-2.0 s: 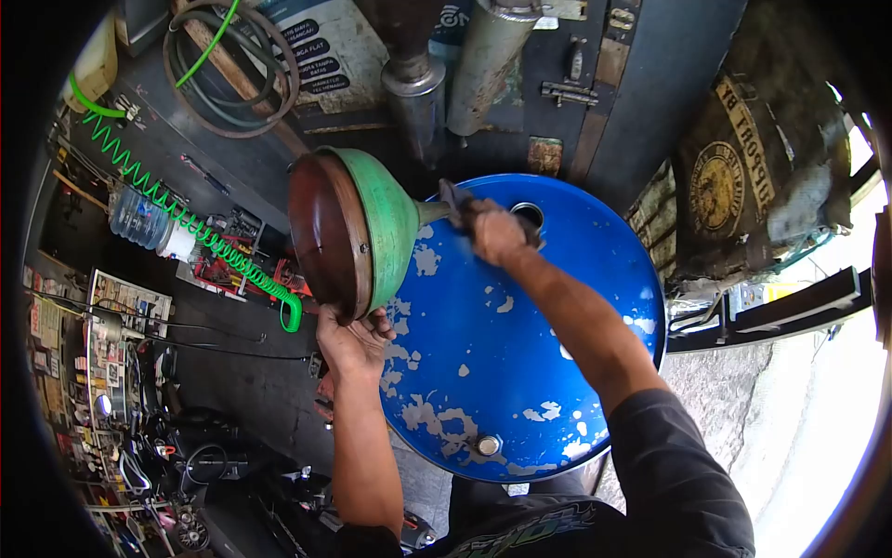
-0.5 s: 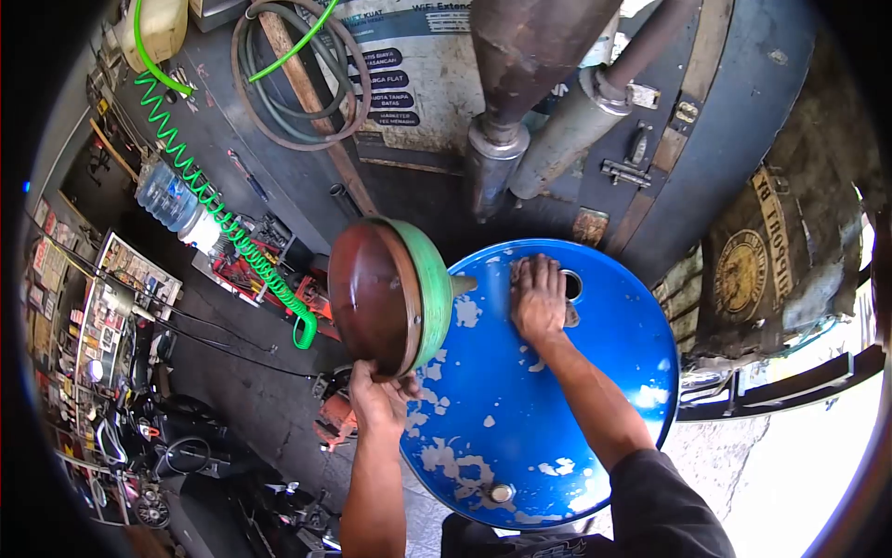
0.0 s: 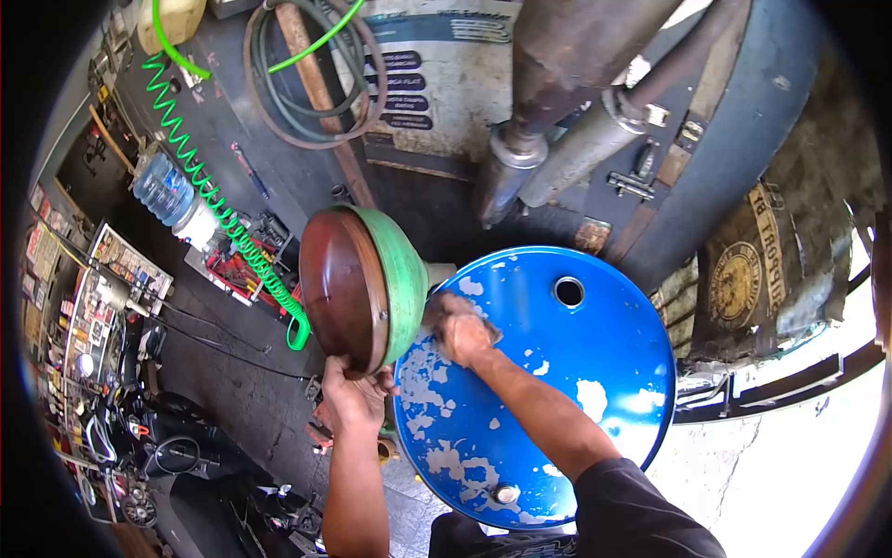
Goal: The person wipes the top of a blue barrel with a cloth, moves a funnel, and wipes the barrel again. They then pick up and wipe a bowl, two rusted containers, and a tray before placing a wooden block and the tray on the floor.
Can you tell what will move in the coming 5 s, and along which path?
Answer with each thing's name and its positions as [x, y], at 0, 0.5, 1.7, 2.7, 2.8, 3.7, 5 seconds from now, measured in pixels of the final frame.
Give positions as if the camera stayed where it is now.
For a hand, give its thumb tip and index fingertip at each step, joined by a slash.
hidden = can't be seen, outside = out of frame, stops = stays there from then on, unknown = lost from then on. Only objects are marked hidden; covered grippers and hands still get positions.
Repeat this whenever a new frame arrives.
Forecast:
green and brown funnel: [365, 290] [362, 300] [483, 276] [494, 271] [512, 264] [595, 264] [590, 272]
dirty brown cloth: [452, 319] [472, 288] [542, 338] [592, 307] [592, 319] [558, 345] [497, 409]
left hand: [339, 346]/[373, 345] [335, 356]/[372, 347] [449, 331]/[486, 335] [465, 318]/[495, 326] [489, 307]/[513, 319] [576, 259]/[558, 277] [396, 417]/[368, 415]
right hand: [444, 325]/[430, 311] [467, 304]/[468, 296] [538, 340]/[538, 316] [593, 301]/[595, 288] [595, 316]/[598, 298] [547, 320]/[549, 312] [495, 418]/[492, 385]

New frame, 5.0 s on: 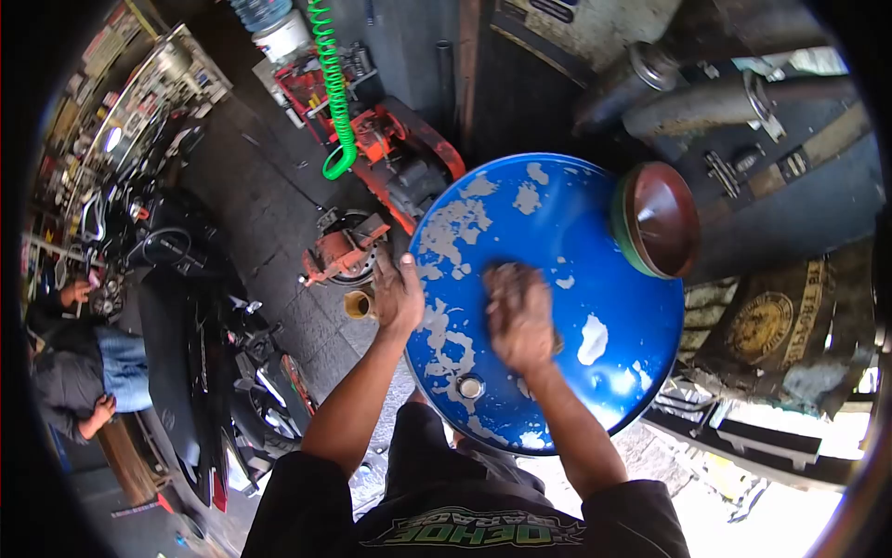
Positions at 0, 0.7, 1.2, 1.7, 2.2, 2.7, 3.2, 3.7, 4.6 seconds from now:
dirty brown cloth: [511, 293] [435, 284] [435, 346] [506, 427] [495, 420] [665, 443] [609, 430] [658, 339] [461, 404]
left hand: [409, 252]/[380, 243] [363, 258]/[370, 240] [357, 249]/[375, 238] [419, 272]/[376, 256] [420, 268]/[378, 256] [423, 269]/[385, 256] [422, 270]/[388, 257] [424, 270]/[393, 255] [338, 341]/[335, 337]
right hand: [505, 300]/[519, 267] [429, 296]/[410, 276] [432, 357]/[412, 341] [499, 448]/[484, 438] [487, 443]/[468, 430] [649, 440]/[651, 436] [599, 432]/[593, 426] [650, 341]/[661, 315] [450, 414]/[470, 399]

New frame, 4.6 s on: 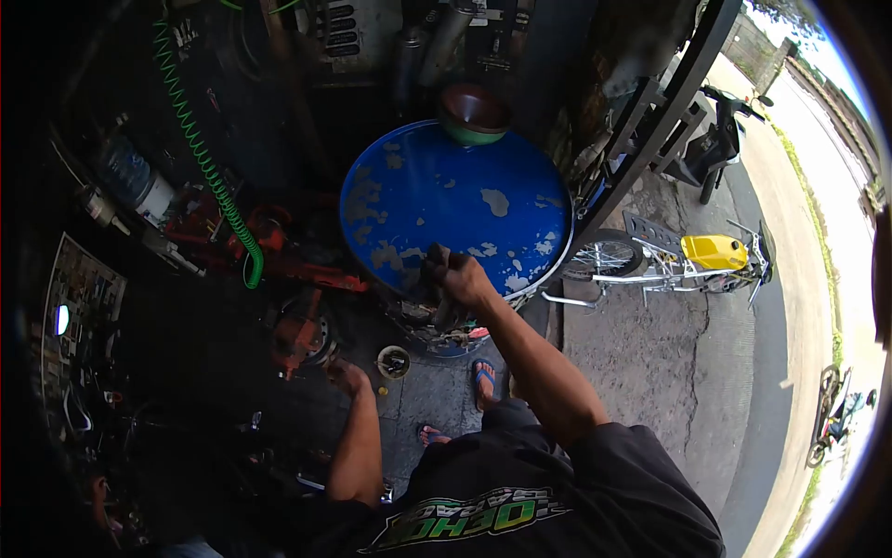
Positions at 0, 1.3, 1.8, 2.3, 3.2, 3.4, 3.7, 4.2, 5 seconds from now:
dirty brown cloth: [438, 271] hidden hidden hidden [396, 264] [418, 264] [361, 217] [387, 170] [454, 281]

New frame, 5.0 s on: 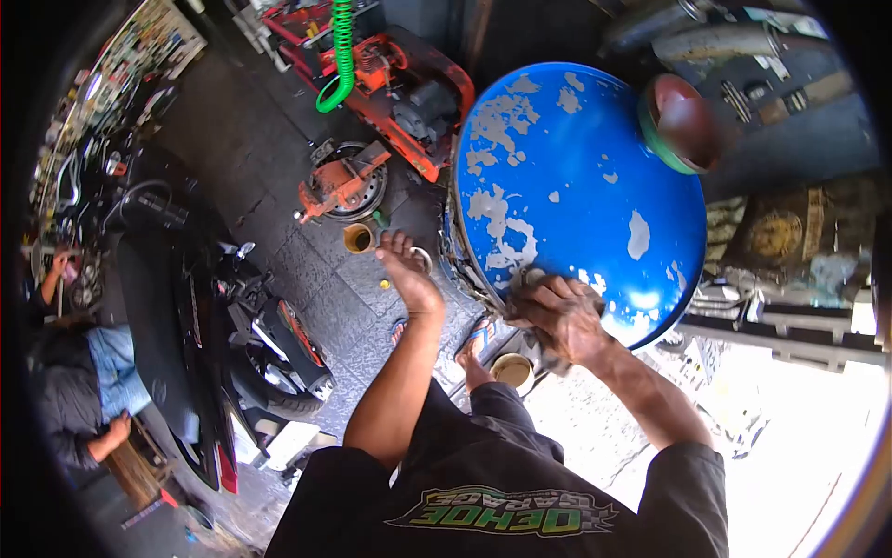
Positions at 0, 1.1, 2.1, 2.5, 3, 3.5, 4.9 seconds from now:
dirty brown cloth: [546, 307] [633, 328] [696, 232] [673, 200] [631, 151] [586, 88] [537, 279]
left hand: [372, 250]/[388, 229] [524, 226]/[505, 186] [555, 209]/[516, 180] [555, 208]/[512, 178] [555, 214]/[511, 175] [541, 213]/[487, 169] [520, 171]/[477, 134]
right hand: [543, 326]/[524, 303] [609, 338]/[619, 323] [683, 232]/[702, 227] [676, 167]/[681, 156] [621, 169]/[633, 143] [572, 81]/[589, 64] [541, 338]/[535, 295]

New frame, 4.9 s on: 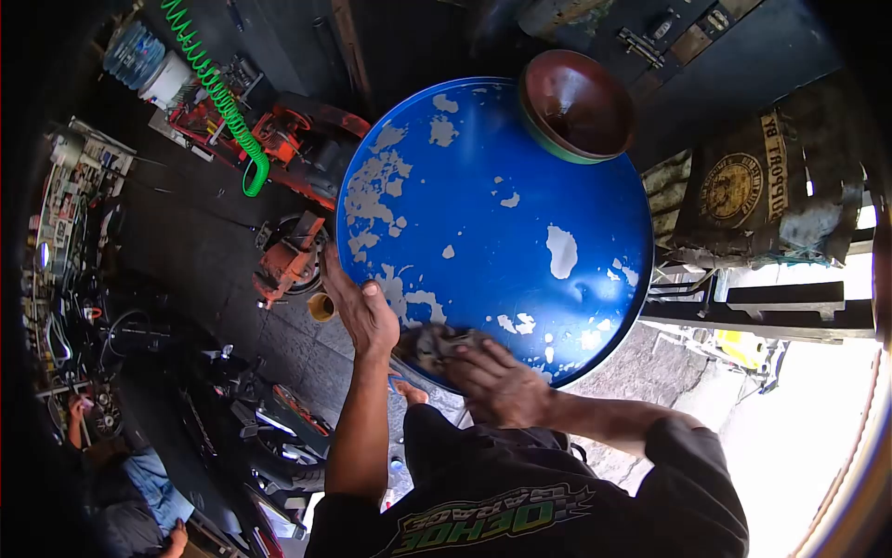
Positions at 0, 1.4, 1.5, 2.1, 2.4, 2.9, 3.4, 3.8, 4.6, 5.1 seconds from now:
dirty brown cloth: [446, 350] [454, 350] [428, 354] [325, 242] [342, 178] [465, 88] [350, 243] [592, 337] [567, 399] [553, 446]
left hand: [369, 279]/[332, 240] [322, 296]/[303, 259] [294, 305]/[287, 273] [272, 415]/[272, 403] [323, 375]/[303, 359] [385, 282]/[330, 261] [303, 345]/[297, 301] [447, 379]/[433, 331] [364, 376]/[364, 382] [387, 323]/[388, 323]
right hand: [466, 404]/[447, 367] [440, 383]/[463, 357] [422, 390]/[443, 358] [318, 262]/[325, 226] [326, 182]/[347, 168] [437, 75]/[453, 81] [349, 276]/[352, 238] [595, 347]/[617, 327] [566, 404]/[581, 400] [549, 446]/[557, 446]

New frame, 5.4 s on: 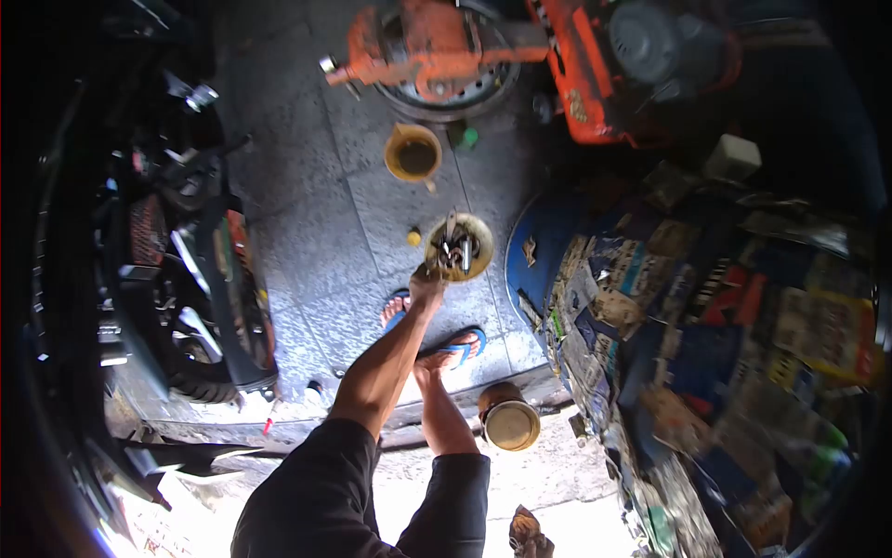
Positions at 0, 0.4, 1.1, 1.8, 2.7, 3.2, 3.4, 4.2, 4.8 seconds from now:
dirty brown cloth: [525, 531] [521, 542] outside outside outside [312, 392] [337, 352] [334, 386] [324, 406]
cream bowl of metal parts: [459, 247] [552, 523] hidden hidden hidden hidden hidden hidden hidden
small yellow cap: [414, 237] [414, 237] [414, 237] [414, 237] [414, 237] [414, 237] [414, 237] [367, 299] [299, 325]
left hand: [438, 259]/[441, 262] [379, 480]/[390, 480] unknown
right hand: [527, 536]/[525, 535] [532, 545]/[536, 538] outside [559, 556]/[549, 548] outside [417, 322]/[438, 302] [409, 261]/[423, 234] [370, 306]/[369, 290] [328, 308]/[337, 292]

